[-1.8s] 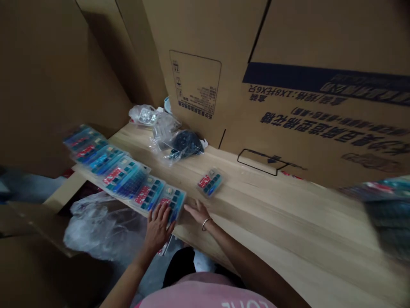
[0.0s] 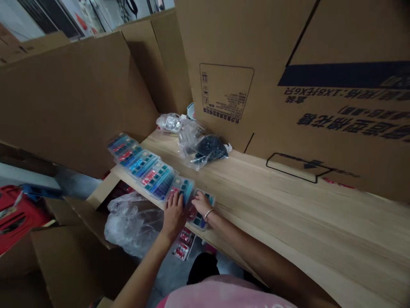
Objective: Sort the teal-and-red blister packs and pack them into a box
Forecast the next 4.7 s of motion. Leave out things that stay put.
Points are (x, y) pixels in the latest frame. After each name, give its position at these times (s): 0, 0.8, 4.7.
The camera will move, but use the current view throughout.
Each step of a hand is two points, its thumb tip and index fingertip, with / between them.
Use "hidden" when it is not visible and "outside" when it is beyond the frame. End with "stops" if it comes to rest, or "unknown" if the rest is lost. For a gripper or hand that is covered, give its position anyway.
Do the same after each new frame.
left hand: (183, 205)/(182, 193) (313, 231)/(305, 218) outside
right hand: (189, 197)/(190, 194) outside unknown

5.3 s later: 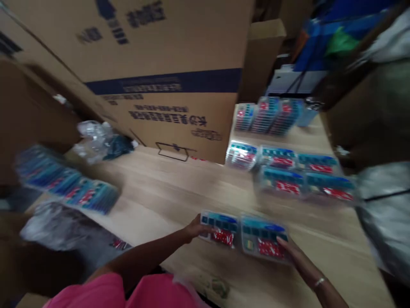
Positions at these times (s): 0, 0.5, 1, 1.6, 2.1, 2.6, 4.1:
stack of teal-and-red blister packs: (194, 190) (143, 182) (132, 172) stops
stack of teal-and-red blister packs: (264, 239) (191, 209) (144, 189) (138, 193) (135, 192) (136, 194) (108, 192)

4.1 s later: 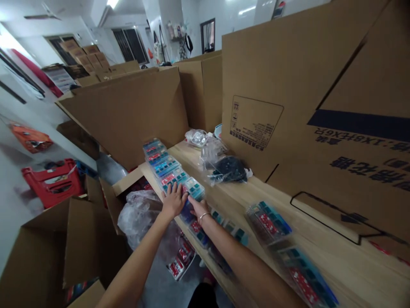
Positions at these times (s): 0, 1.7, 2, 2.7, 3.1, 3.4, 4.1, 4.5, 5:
stack of teal-and-red blister packs: (268, 222) (268, 222) (268, 222) (267, 221) (267, 219) (269, 216) (280, 216) stops
stack of teal-and-red blister packs: (306, 275) (272, 259) (213, 224) (205, 218) (206, 218) (208, 220) (199, 224) (201, 221) (206, 221)
stack of teal-and-red blister packs: (183, 186) (189, 192) stops
clear plastic blister tray: hidden hidden hidden hidden hidden hidden (221, 206) (228, 201) (222, 200)
strip of teal cubes: hidden hidden hidden hidden hidden hidden (217, 213) (285, 233) (285, 233)
left hand: (185, 195)/(180, 185) (263, 255)/(255, 239) (204, 216)/(200, 209) (208, 250)/(211, 239) (205, 253)/(209, 236) (211, 238)/(209, 217) (203, 242)/(197, 216) (207, 239)/(206, 218) (206, 236)/(208, 216)
right hand: (189, 198)/(192, 200) (274, 258)/(268, 249) unknown

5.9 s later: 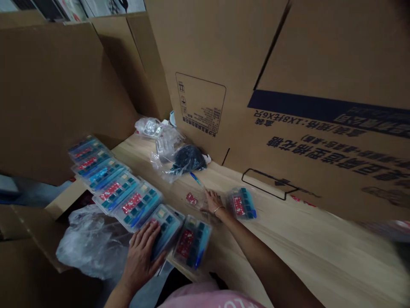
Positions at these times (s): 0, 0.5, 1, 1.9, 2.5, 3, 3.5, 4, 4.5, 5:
clear plastic blister tray: (204, 204) (248, 217) (252, 277) (262, 266) (250, 260) (251, 253) (254, 252) (260, 259) (254, 260) (255, 264)
red sachet: (192, 199) (192, 199) (222, 195) (255, 272) (245, 251) (243, 245) (243, 245) (243, 244) (248, 267) (248, 272)
slim blue tube: (195, 178) (195, 178) (195, 178) (195, 178) (195, 178) (195, 178) (226, 214) (274, 272) (265, 270) (257, 258)
left hand: (163, 247)/(161, 226) (167, 248)/(165, 226) (231, 211)/(233, 206) (253, 277)/(254, 266) (240, 273)/(245, 263) (228, 212)/(226, 205) unknown
right hand: (201, 209)/(204, 189) (247, 224)/(245, 211) (258, 279)/(251, 270) (270, 281)/(262, 270) (256, 256)/(252, 253) (268, 254)/(263, 253) (276, 277)/(268, 265) (280, 279)/(275, 274) (271, 277)/(268, 269) (260, 264)/(262, 262)

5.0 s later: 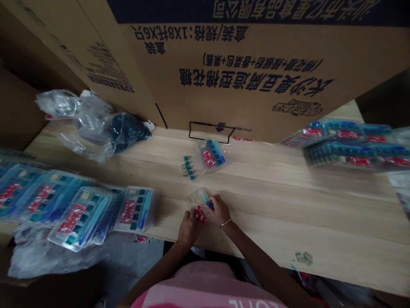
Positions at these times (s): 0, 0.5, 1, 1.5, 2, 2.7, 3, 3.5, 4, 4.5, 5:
tiny greenish sachet: hidden hidden hidden hidden (221, 196) (251, 196) (250, 195) (250, 196) (251, 196) (250, 194) (221, 198)
left hand: (199, 220)/(198, 210) (194, 213)/(193, 204) (184, 186)/(185, 180) (183, 188)/(185, 182) (194, 173)/(196, 174) (223, 190)/(225, 192) (227, 191)/(229, 191) (236, 208)/(237, 208) (236, 206)/(236, 208) (235, 207)/(239, 208) (222, 213)/(217, 211)
right hand: (207, 205)/(208, 203) (210, 200)/(207, 199) (183, 173)/(182, 173) (189, 171)/(186, 172) (245, 195)/(242, 194) (253, 196)/(253, 197) (252, 195)/(251, 195) (251, 197)/(250, 196) (256, 199)/(255, 199) (252, 195)/(249, 194) (226, 203)/(225, 202)

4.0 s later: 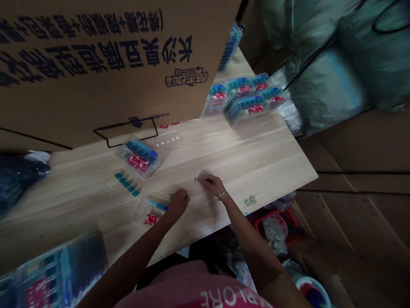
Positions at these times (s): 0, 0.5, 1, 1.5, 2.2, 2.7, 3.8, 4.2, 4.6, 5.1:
clear plastic blister tray: (151, 212) (151, 212) (151, 212) (151, 212) (151, 212) (151, 212) (151, 212) (151, 212) (160, 221) (157, 224)
red sachet: (152, 220) (152, 220) (152, 220) (152, 220) (152, 220) (152, 220) (152, 220) (152, 220) (152, 220) (168, 222)
strip of teal cubes: (127, 184) (127, 184) (127, 184) (127, 184) (127, 184) (127, 184) (127, 184) (127, 184) (127, 184) (140, 199)
tiny greenish sachet: (197, 180) (196, 179) (172, 197) (171, 197) (174, 199) (160, 223) (151, 224) stops
tiny greenish sachet: (188, 198) (188, 195) hidden hidden hidden (160, 225) (151, 225) stops
left hand: (187, 199)/(188, 199) (186, 200)/(190, 199) (168, 220)/(166, 218) (156, 223)/(155, 221) (157, 224)/(154, 223) (157, 225)/(158, 223) (146, 229)/(147, 226) (148, 231)/(148, 227) (127, 212)/(132, 208) (134, 231)/(140, 228)
right hand: (201, 181)/(201, 181) (198, 179)/(196, 179) (177, 201)/(175, 201) (173, 197)/(170, 201) (175, 201)/(173, 204) (161, 227)/(163, 224) (152, 225)/(149, 227) (153, 224)/(151, 226) (153, 226)/(150, 230) (161, 202)/(158, 199)

